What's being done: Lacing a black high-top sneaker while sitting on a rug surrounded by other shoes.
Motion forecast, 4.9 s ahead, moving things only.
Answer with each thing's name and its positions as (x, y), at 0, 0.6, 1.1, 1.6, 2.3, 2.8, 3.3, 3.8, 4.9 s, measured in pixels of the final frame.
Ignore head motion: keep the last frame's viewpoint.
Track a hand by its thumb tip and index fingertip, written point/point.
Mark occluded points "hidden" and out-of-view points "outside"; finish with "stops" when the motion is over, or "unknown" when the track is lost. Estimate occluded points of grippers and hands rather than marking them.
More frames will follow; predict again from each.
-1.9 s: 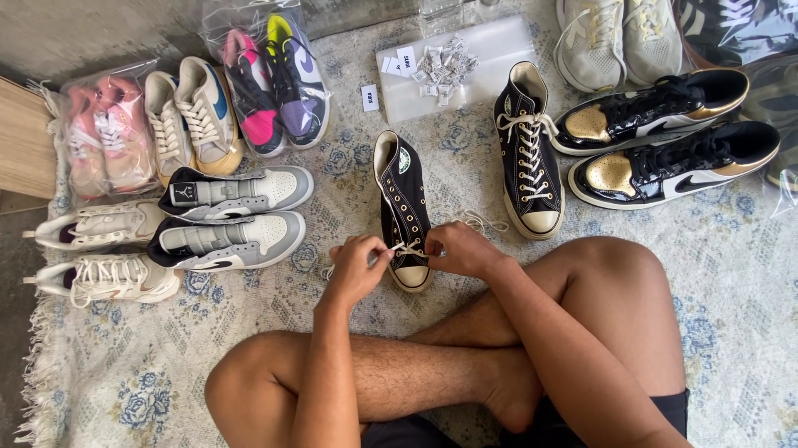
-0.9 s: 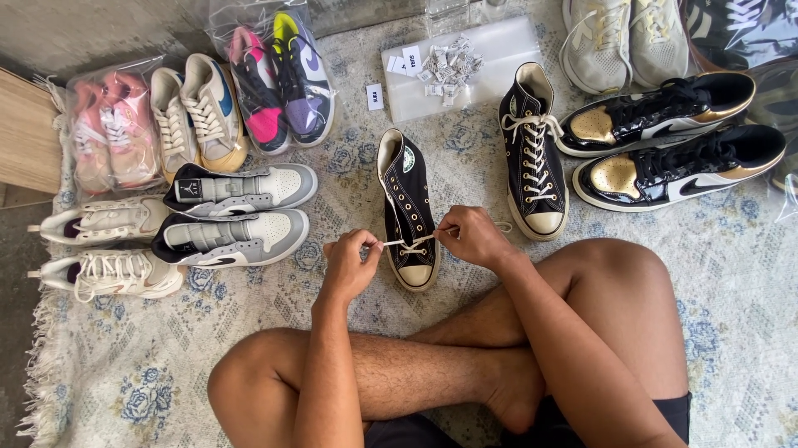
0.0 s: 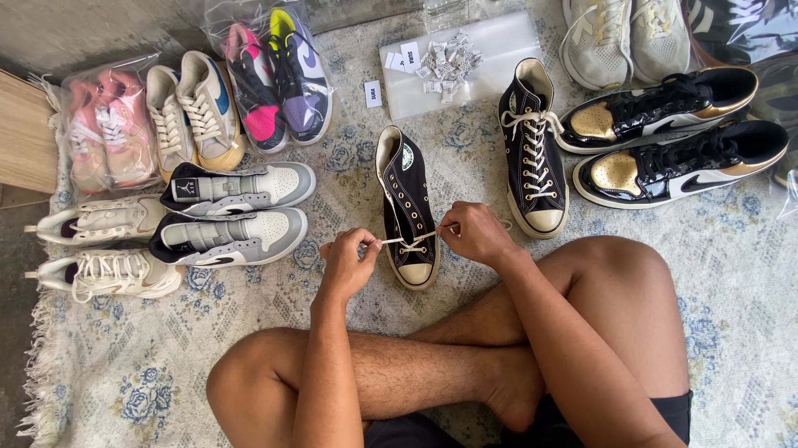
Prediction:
left hand: (379, 247)/(376, 250) (379, 249)/(377, 251) (379, 244)/(377, 249) (387, 241)/(387, 248) (406, 256)/(407, 260) (399, 262)/(408, 222) (426, 279)/(419, 237) (403, 249)/(408, 250) (401, 248)/(404, 250)
right hand: (443, 232)/(447, 234) (445, 232)/(447, 234) (447, 246)/(448, 248) (441, 246)/(447, 242) (408, 247)/(407, 241) (418, 237)/(411, 233) (421, 226)/(418, 223) (441, 203)/(440, 201) (437, 202)/(436, 203)

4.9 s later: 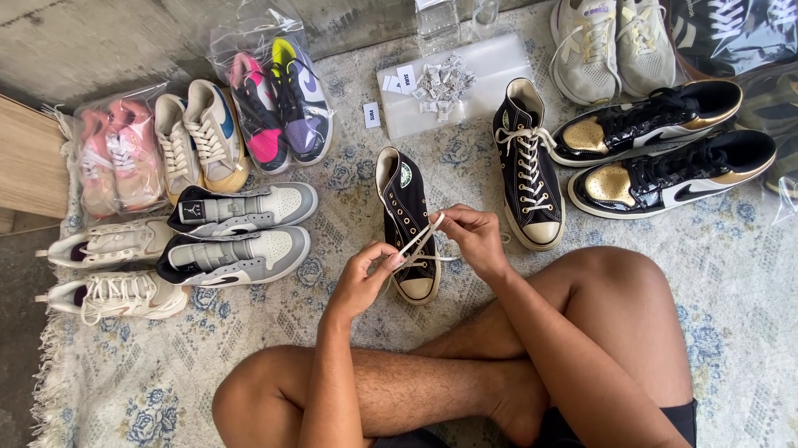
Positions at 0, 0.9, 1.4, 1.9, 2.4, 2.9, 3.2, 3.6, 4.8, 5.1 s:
left hand: (398, 261)/(401, 264) (417, 252)/(422, 242) (397, 256)/(399, 253) (345, 305)/(345, 309) (315, 334)/(317, 335) (313, 310)/(300, 311) (375, 257)/(370, 247) (422, 270)/(421, 276) (346, 299)/(333, 312) (366, 255)/(363, 245)
right hand: (432, 217)/(431, 218) (417, 244)/(415, 242) (421, 236)/(420, 235) (430, 225)/(429, 226) (449, 208)/(447, 208) (457, 199)/(455, 202) (434, 218)/(434, 221) (421, 237)/(420, 236) (480, 190)/(479, 192) (437, 216)/(440, 233)

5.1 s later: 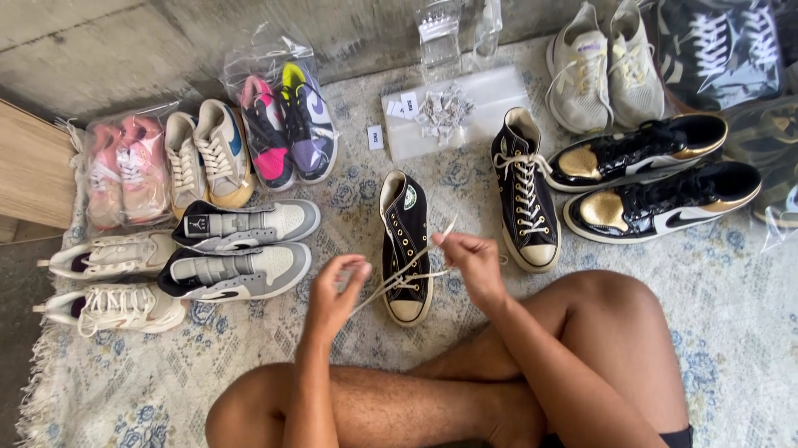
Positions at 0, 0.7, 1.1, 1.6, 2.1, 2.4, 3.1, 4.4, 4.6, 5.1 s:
white shoelace: (408, 271) (408, 281) (402, 286) (408, 282) (412, 284) (415, 279) (416, 273) (426, 268) stops
left hand: (366, 275)/(362, 265) (402, 278)/(399, 287) (402, 295)/(402, 303) (370, 304)/(372, 309) (391, 294)/(400, 284) (403, 287)/(392, 265) (406, 270)/(411, 261) (417, 272)/(416, 258) (417, 272)/(416, 258) (410, 273)/(417, 267)
right hand: (436, 238)/(439, 255) (437, 271)/(430, 243) (408, 283)/(396, 275) (468, 240)/(466, 237) (458, 237)/(453, 233) (447, 233)/(441, 232) (447, 252)/(440, 251) (433, 262)/(437, 251) (430, 260)/(434, 251) (424, 264)/(431, 253)

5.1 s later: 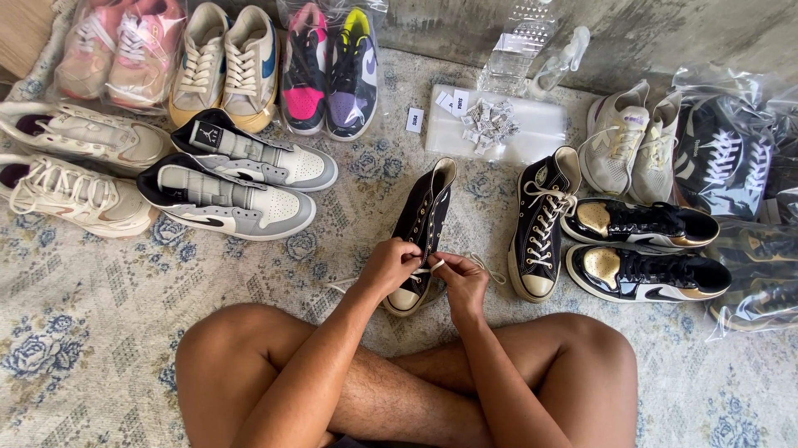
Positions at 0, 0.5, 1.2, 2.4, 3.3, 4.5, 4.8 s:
white shoelace: (429, 268) (425, 265) (407, 260) (414, 275) (414, 278) (423, 267) (422, 265)
left hand: (413, 268)/(420, 265) (412, 268)/(416, 265) (372, 251)/(371, 252) (382, 256)/(382, 256) (381, 258)/(382, 260) (321, 246)/(324, 247) (272, 236)/(278, 236)
right hand: (435, 264)/(442, 256) (428, 260)/(436, 252) (428, 265)/(434, 253) (367, 307)/(373, 308) (441, 344)/(426, 337) (578, 252)/(560, 236) (551, 248)/(530, 232)

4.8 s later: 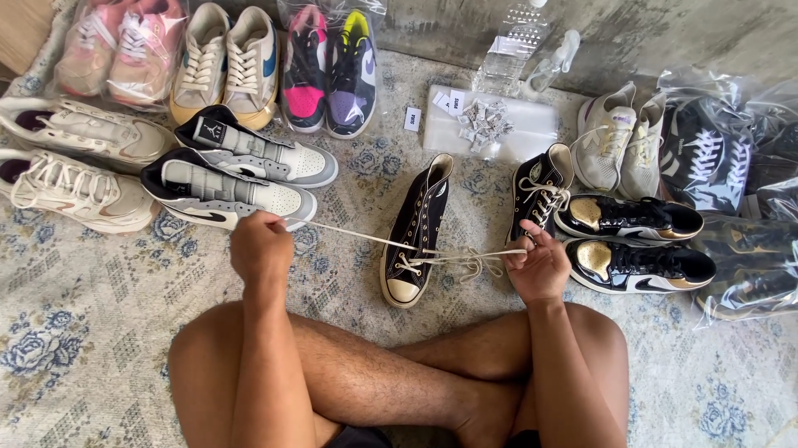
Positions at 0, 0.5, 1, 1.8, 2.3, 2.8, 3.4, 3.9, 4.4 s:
left hand: (277, 227)/(282, 228) (253, 198)/(255, 196) (233, 198)/(234, 198) (235, 197)/(237, 195) (213, 203)/(217, 204) (351, 225)/(341, 218) (408, 251)/(409, 247) (425, 268)/(431, 264) (430, 275)/(434, 276)
right hand: (549, 236)/(528, 221) (513, 240)/(496, 228) (450, 270)/(449, 277) (450, 276)/(441, 289) (461, 269)/(457, 277) (455, 252)/(458, 260) (452, 248)/(454, 253) stops

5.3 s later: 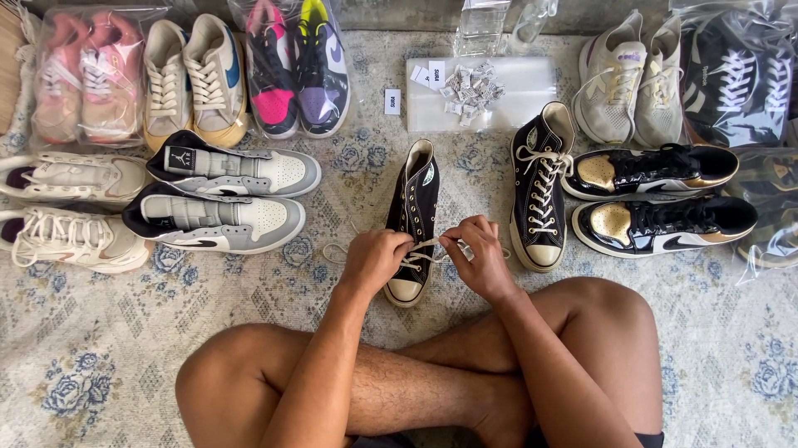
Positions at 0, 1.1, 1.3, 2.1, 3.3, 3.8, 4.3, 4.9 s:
left hand: (405, 242)/(409, 240) (372, 240)/(368, 240) (354, 237)/(350, 242) (309, 241)/(313, 247) (397, 248)/(392, 250) (388, 252)/(383, 252) (401, 251)/(394, 255) (419, 234)/(395, 233)
right hand: (444, 238)/(446, 240) (445, 239)/(448, 240) (445, 240)/(446, 243) (438, 248)/(432, 246) (419, 268)/(413, 241) (418, 259)/(420, 244) (427, 239)/(438, 223) (443, 226)/(439, 213)

